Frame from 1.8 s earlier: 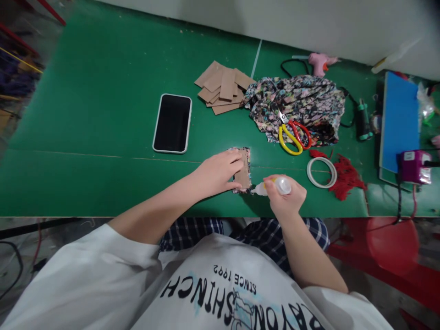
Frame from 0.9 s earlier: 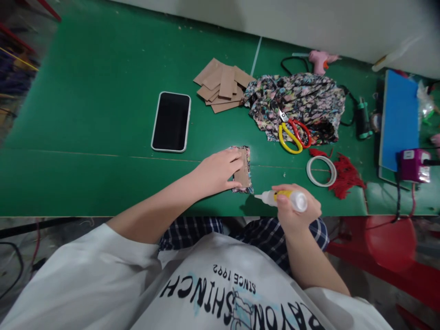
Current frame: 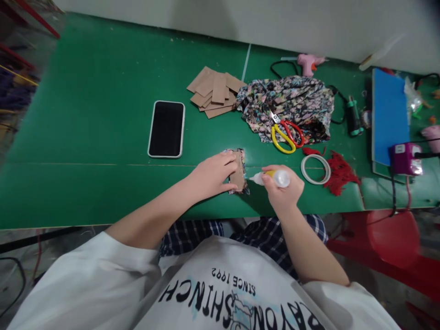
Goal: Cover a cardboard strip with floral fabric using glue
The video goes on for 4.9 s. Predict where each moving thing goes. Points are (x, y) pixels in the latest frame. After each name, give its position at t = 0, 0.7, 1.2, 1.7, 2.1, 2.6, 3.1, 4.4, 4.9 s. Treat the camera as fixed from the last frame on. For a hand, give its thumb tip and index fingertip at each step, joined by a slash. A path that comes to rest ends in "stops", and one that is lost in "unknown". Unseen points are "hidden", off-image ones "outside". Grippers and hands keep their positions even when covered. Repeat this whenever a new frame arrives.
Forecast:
small white glue bottle: (271, 178) (288, 159) (275, 151) (272, 144) stops
cardboard strip with floral fabric backing: (237, 171) (240, 173) (239, 173) (238, 173) (238, 172) (240, 173) (239, 172) (233, 168) (229, 168)
left hand: (237, 188)/(233, 176) (236, 186)/(233, 174) (236, 185)/(234, 173) (221, 173)/(236, 168) (220, 174)/(235, 169) (224, 176)/(236, 169) (233, 174)/(235, 170) (248, 191)/(248, 173) (245, 190)/(243, 174)
right hand: (261, 173)/(263, 172) (275, 169)/(286, 157) (261, 160)/(273, 144) (260, 153)/(272, 133) (261, 155)/(273, 134) (247, 200)/(243, 193) (238, 192)/(233, 190) (255, 168)/(246, 164) (244, 160)/(232, 156)

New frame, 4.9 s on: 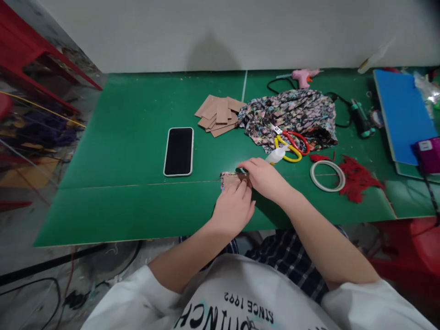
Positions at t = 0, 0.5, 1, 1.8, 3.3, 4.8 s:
left hand: (254, 201)/(251, 185) (254, 201)/(251, 184) (255, 201)/(251, 184) (265, 200)/(256, 182) (263, 200)/(257, 182) (262, 202)/(256, 185)
right hand: (251, 172)/(239, 169) (258, 175)/(249, 172) (258, 173)/(248, 168) (259, 172)/(250, 166) (259, 176)/(253, 175) (252, 171)/(246, 172)

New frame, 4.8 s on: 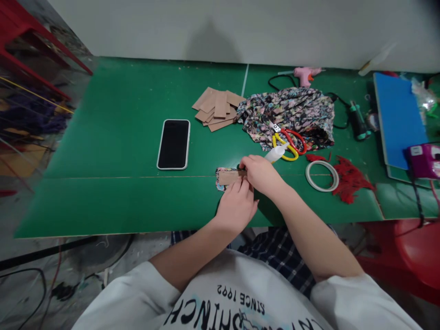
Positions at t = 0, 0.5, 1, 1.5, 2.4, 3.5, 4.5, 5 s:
right hand: (248, 168)/(242, 169) (246, 170)/(242, 169) (244, 169)/(246, 173) (243, 170)/(245, 174) (260, 172)/(248, 165) (237, 168)/(238, 170) (234, 168)/(234, 171) (235, 172)/(236, 176)

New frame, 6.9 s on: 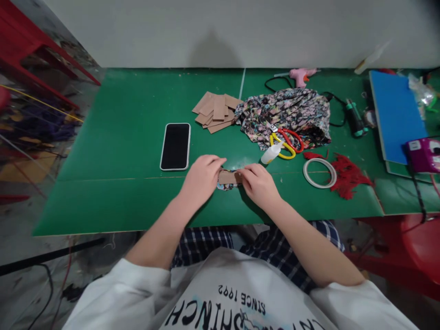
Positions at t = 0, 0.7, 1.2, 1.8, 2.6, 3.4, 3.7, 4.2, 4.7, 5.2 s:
left hand: (223, 169)/(229, 163) (226, 167)/(226, 167) (224, 168)/(222, 170) (222, 173)/(220, 173) (224, 180)/(222, 167) (241, 191)/(234, 169) (240, 190)/(236, 172) (241, 190)/(235, 173) (241, 190)/(234, 168) (241, 190)/(236, 173)
right hand: (243, 177)/(236, 172) (236, 177)/(231, 161) (234, 179)/(230, 173) (233, 179)/(229, 171) (234, 182)/(229, 173) (245, 177)/(242, 165) (239, 179)/(237, 168) (240, 180)/(237, 172) (242, 180)/(241, 165) (240, 180)/(238, 176)

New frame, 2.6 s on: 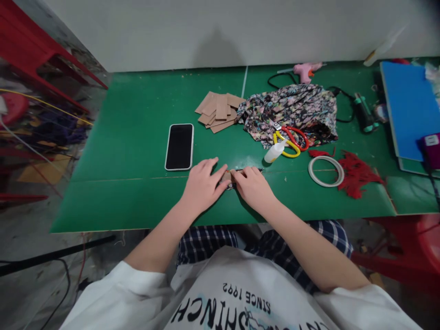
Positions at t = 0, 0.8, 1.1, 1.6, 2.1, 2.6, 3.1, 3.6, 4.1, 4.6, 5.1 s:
cardboard strip with floral fabric backing: (230, 178) (238, 177) (237, 177) (238, 177) (239, 177) (239, 178) (244, 177) stops
left hand: (227, 179)/(225, 166) (244, 190)/(237, 168) (243, 189)/(238, 171) (244, 189)/(238, 172) (244, 189)/(237, 167) (244, 189)/(239, 171) (246, 188)/(240, 168) (249, 192)/(240, 171) (250, 193)/(241, 171) (247, 192)/(240, 172) (238, 193)/(233, 171)
right hand: (237, 181)/(232, 172) (248, 176)/(245, 164) (242, 178)/(240, 167) (243, 179)/(240, 171) (244, 179)/(244, 164) (243, 179)/(241, 175) (251, 183)/(246, 180) (254, 178)/(251, 166) (260, 179)/(255, 169) stops

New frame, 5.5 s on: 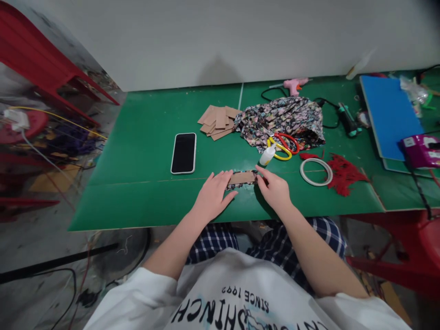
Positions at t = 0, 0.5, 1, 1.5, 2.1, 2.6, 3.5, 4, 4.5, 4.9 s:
cardboard strip with floral fabric backing: (240, 179) (229, 180) (232, 177) (233, 174) (232, 165) (232, 162) (231, 161) (232, 165) (230, 165) (226, 160)
left hand: (236, 192)/(232, 173) (216, 191)/(213, 174) (214, 191)/(209, 173) (230, 164)/(211, 145) (224, 155)/(221, 157) (236, 178)/(235, 177) (236, 176)/(232, 177) (227, 165)/(232, 161) (217, 151)/(218, 156) (212, 151)/(216, 147)
right hand: (258, 177)/(255, 167) (239, 183)/(231, 170) (240, 181)/(226, 164) (234, 178)/(241, 151) (273, 177)/(276, 183) (242, 183)/(239, 182) (239, 181)/(238, 176) (243, 182)/(241, 183) (233, 174)/(242, 177) (230, 171)/(233, 165)

